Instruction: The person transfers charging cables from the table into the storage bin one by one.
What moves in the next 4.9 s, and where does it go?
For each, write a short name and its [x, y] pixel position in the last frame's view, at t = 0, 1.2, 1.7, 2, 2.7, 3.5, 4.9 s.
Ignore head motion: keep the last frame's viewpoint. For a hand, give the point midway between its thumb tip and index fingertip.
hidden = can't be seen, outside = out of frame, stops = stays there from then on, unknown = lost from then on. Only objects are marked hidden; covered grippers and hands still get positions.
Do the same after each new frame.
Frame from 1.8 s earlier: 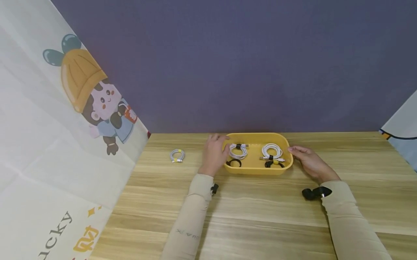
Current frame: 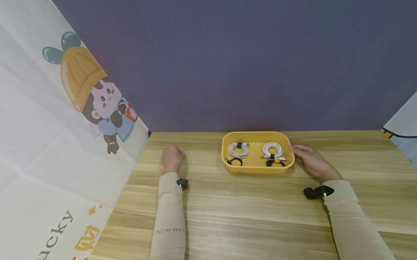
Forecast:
small coiled gray cable with yellow tie: hidden [181, 153] [181, 152] [182, 152] [184, 151] [187, 148] [192, 142]
left hand: [184, 155] [184, 157] [184, 158] [187, 155] [189, 153] [191, 149] [196, 142]

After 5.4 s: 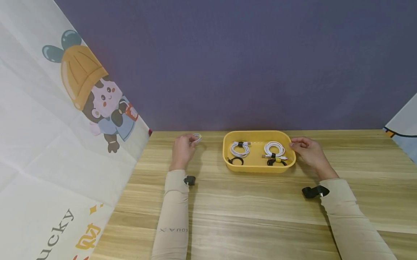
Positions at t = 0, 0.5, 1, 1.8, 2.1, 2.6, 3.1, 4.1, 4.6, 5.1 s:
small coiled gray cable with yellow tie: [195, 139] [198, 138] [201, 137] [206, 135] [210, 134] [213, 134] [216, 135] [228, 137] [235, 140] [239, 143]
left hand: [199, 140] [201, 140] [204, 140] [209, 139] [212, 138] [216, 138] [218, 139] [231, 142] [238, 145] [242, 148]

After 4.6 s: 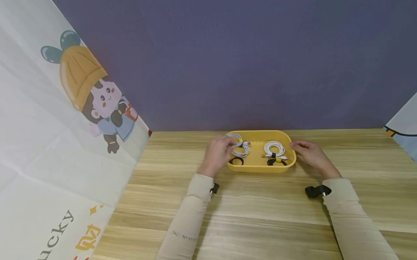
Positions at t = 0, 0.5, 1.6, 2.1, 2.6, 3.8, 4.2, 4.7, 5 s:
small coiled gray cable with yellow tie: [235, 140] [239, 143] [249, 149] [252, 151] [254, 152] [256, 159] stops
left hand: [238, 145] [242, 148] [253, 156] [255, 156] [256, 156] [257, 160] [256, 162] [256, 161] [256, 157]

